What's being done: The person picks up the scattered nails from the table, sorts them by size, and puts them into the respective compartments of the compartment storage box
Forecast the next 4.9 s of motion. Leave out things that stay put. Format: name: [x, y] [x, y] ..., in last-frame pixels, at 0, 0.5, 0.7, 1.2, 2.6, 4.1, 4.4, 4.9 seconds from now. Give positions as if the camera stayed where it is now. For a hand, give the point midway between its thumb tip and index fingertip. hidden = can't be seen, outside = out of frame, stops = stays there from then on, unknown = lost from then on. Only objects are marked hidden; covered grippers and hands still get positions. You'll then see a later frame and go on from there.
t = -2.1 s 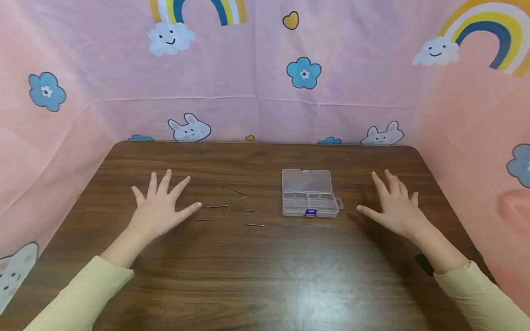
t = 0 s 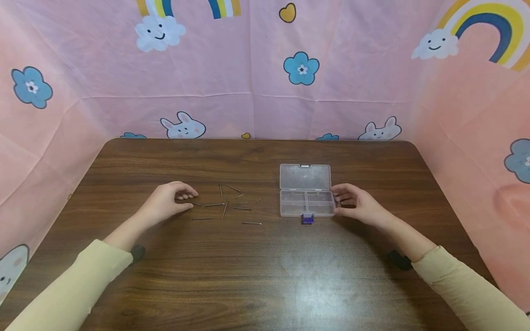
thin metal nail: [197, 205] [198, 202] [199, 201] [217, 193] [294, 190] [292, 200] stops
left hand: [187, 201] [187, 202] [186, 201] [206, 193] [281, 190] [275, 188] [259, 179] [236, 178]

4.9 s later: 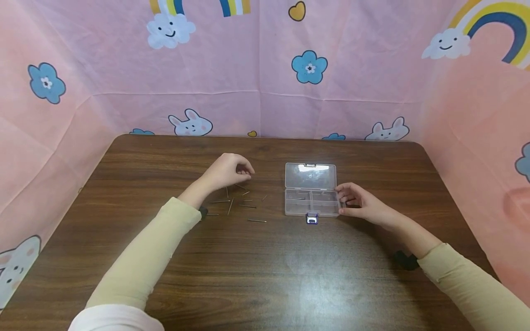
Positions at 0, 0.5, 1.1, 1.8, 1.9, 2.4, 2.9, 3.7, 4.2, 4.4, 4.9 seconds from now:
thin metal nail: [238, 187] [238, 187] [242, 183] [251, 180] [254, 180] [276, 183] [291, 187] [300, 195] hidden hidden hidden
left hand: [242, 176] [234, 182] [233, 182] [240, 178] [243, 178] [263, 181] [280, 186] [289, 194] [284, 191] [273, 186] [247, 176]

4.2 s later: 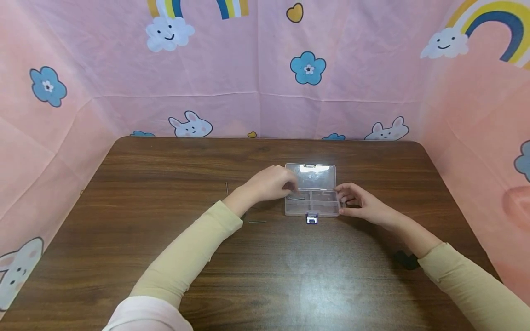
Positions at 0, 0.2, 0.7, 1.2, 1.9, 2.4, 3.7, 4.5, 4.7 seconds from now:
thin metal nail: [227, 188] [227, 188] [227, 188] [227, 188] [228, 192] [232, 189] [263, 178] [291, 186] [294, 190]
left hand: [284, 191] [273, 186] [246, 177] [226, 179] [221, 187] [218, 187] [251, 180] [278, 187] [282, 191]

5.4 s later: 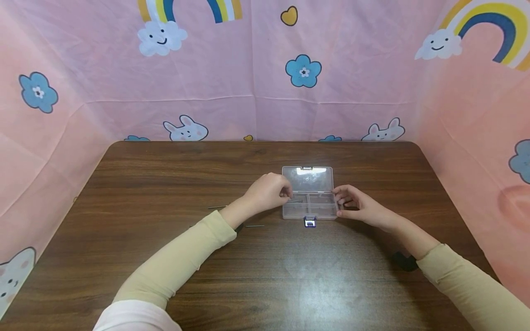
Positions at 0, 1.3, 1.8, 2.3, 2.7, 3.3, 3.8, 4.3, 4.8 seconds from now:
thin metal nail: [216, 208] [216, 208] [216, 208] [219, 207] [220, 206] [225, 198] [238, 194] [259, 193] [283, 195]
left hand: [281, 198] [235, 196] [212, 199] [206, 207] [206, 206] [210, 198] [225, 192] [244, 192] [268, 194]

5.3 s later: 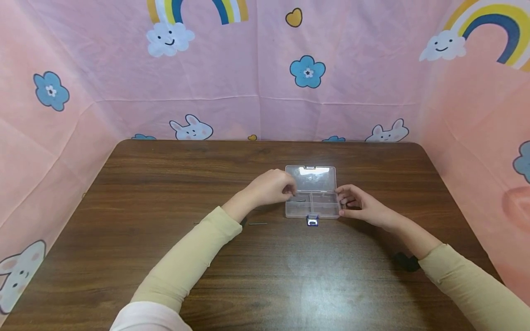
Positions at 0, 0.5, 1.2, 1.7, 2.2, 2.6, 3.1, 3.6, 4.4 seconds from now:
left hand: [284, 194] [288, 196] [282, 195] [261, 191] [239, 192] [229, 196] [214, 203] [208, 213] [203, 217]

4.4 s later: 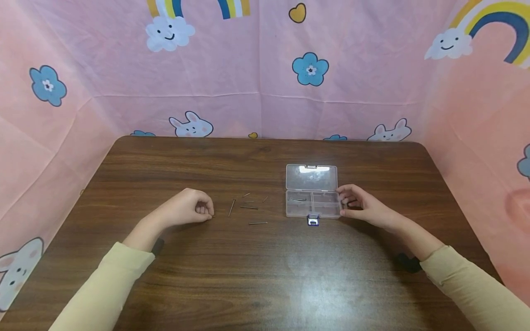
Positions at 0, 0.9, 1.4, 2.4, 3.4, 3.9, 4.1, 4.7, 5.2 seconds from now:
thin metal nail: [210, 218] [220, 210] [241, 202] [280, 195] [301, 197] [302, 199] hidden hidden hidden
left hand: [202, 216] [210, 208] [230, 201] [270, 194] [291, 197] [293, 197] [295, 197] [293, 196] [268, 186]

